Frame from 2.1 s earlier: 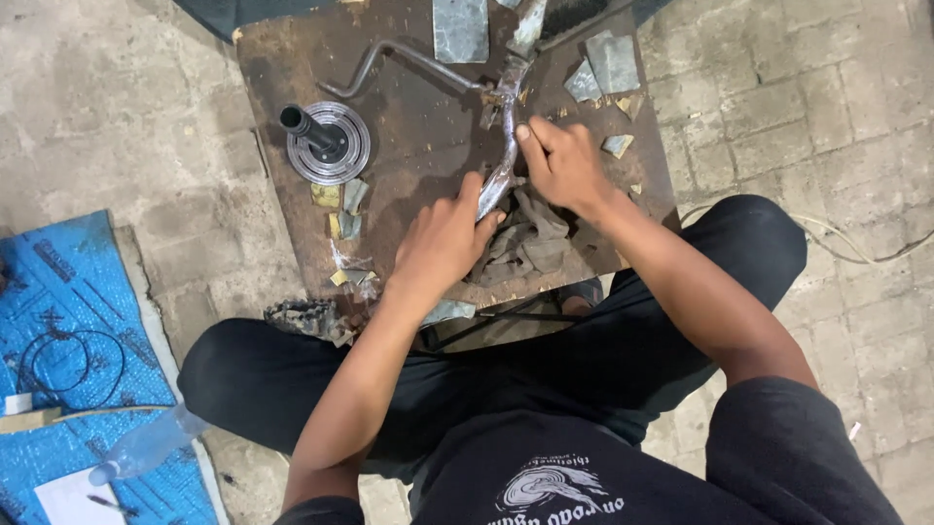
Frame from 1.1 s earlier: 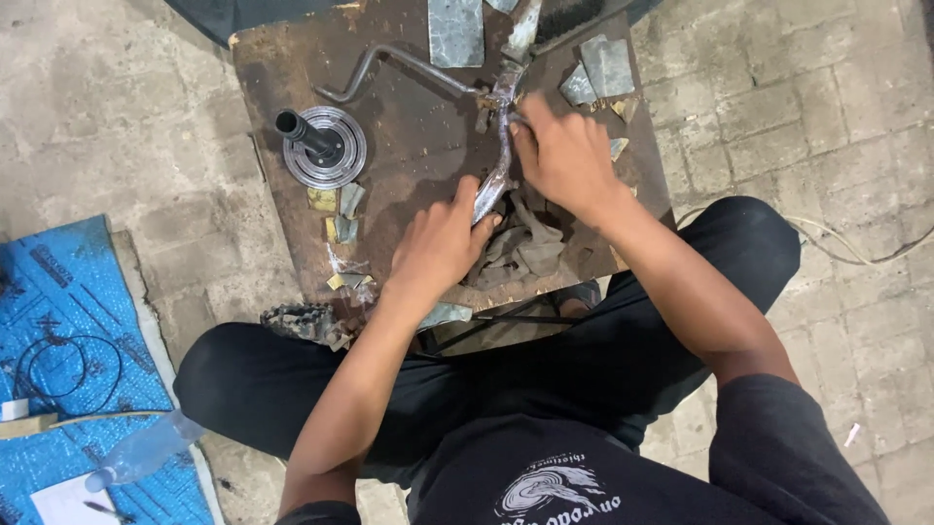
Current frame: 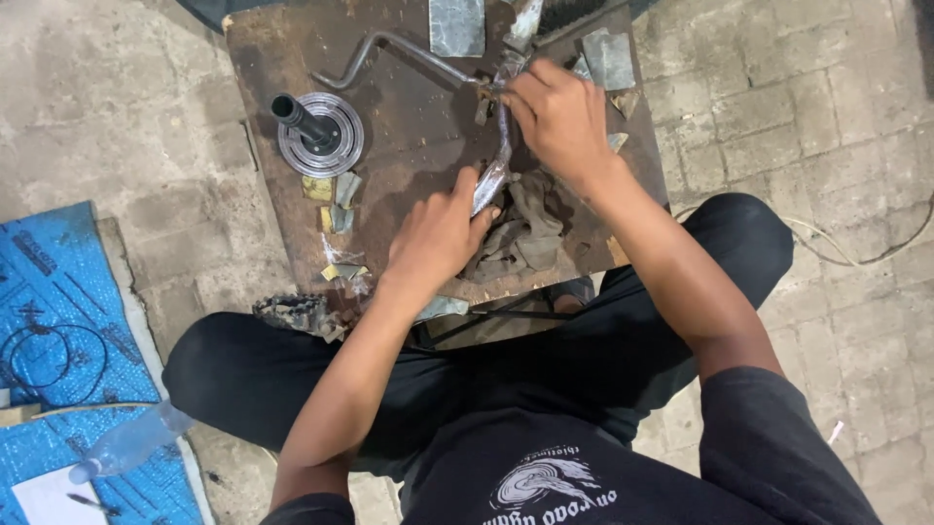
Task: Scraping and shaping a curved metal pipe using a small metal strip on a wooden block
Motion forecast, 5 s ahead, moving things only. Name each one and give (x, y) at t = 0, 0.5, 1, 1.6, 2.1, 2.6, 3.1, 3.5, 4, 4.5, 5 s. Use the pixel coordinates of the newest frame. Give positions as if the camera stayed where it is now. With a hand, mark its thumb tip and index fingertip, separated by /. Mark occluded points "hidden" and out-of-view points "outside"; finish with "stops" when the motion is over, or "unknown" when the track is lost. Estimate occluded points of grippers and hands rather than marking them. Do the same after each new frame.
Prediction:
small flat metal strip: (504, 90) hidden hidden (515, 88) (522, 134) hidden hidden hidden (519, 143) hidden hidden
right hand: (503, 90)/(519, 95) (508, 149)/(509, 155) (503, 110)/(522, 117) (508, 88)/(528, 96) (507, 138)/(517, 146) (508, 131)/(522, 135) (513, 105)/(529, 113) (509, 120)/(526, 129) (506, 147)/(524, 155) (503, 136)/(525, 145) (510, 97)/(531, 114)

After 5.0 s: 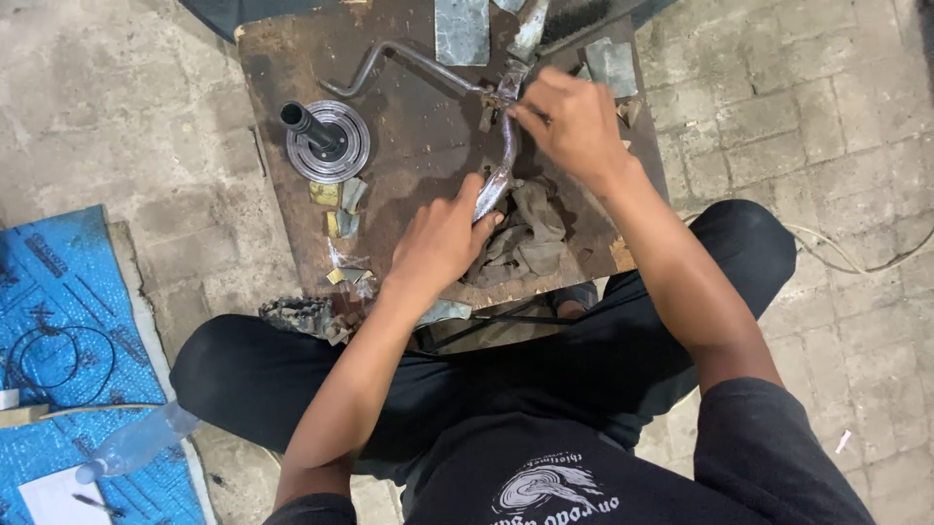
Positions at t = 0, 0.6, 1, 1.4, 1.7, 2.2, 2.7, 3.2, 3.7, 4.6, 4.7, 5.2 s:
small flat metal strip: hidden hidden (525, 140) (517, 155) (520, 151) (525, 145) (525, 149) (523, 151) (523, 153) (539, 122) (543, 121) (536, 113)
right hand: (512, 104)/(534, 121) (513, 107)/(535, 126) (500, 138)/(537, 160) (510, 162)/(523, 172) (515, 141)/(529, 157) (525, 156)/(532, 172) (523, 149)/(533, 167) (523, 153)/(534, 176) (521, 163)/(535, 179) (510, 134)/(541, 156) (510, 125)/(543, 153) (494, 153)/(528, 148)

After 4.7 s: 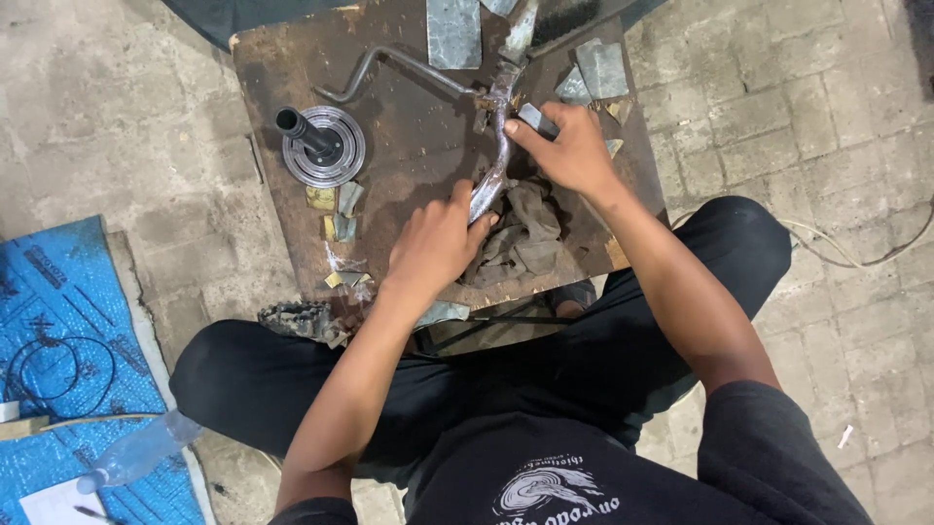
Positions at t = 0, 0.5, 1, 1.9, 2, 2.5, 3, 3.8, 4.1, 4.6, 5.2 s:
small flat metal strip: (537, 120) (529, 112) (536, 77) (514, 101) (515, 98) (528, 96) (532, 103) (528, 106) (533, 105) (503, 157) (510, 150)
right hand: (504, 124)/(538, 151) (489, 153)/(522, 147) (492, 91)/(531, 104) (491, 104)/(523, 139) (491, 98)/(526, 135) (501, 106)/(531, 129) (509, 121)/(514, 122) (510, 107)/(518, 130) (508, 118)/(526, 135) (511, 166)/(517, 177) (518, 164)/(517, 171)

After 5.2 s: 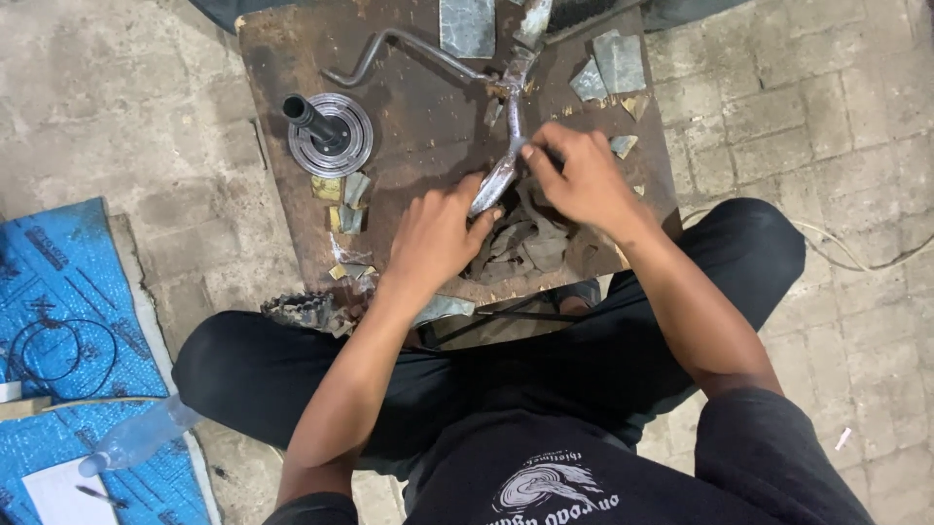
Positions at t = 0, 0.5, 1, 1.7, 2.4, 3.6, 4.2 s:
small flat metal strip: (524, 146) (534, 144) (551, 150) stops
crumpled brown rag: (525, 236) (525, 236) (516, 241) (511, 248) (517, 255) stops
left hand: (490, 221)/(481, 186) (485, 207)/(484, 186) (480, 201)/(482, 189) (491, 210)/(480, 189) (488, 219)/(481, 188) (482, 222)/(479, 190) (484, 243)/(487, 202)
right hand: (530, 160)/(529, 167) (534, 164)/(534, 160) (513, 226)/(512, 230) (516, 216)/(524, 223) (560, 178)/(550, 161) (497, 182)/(503, 192) (501, 187)/(508, 192)

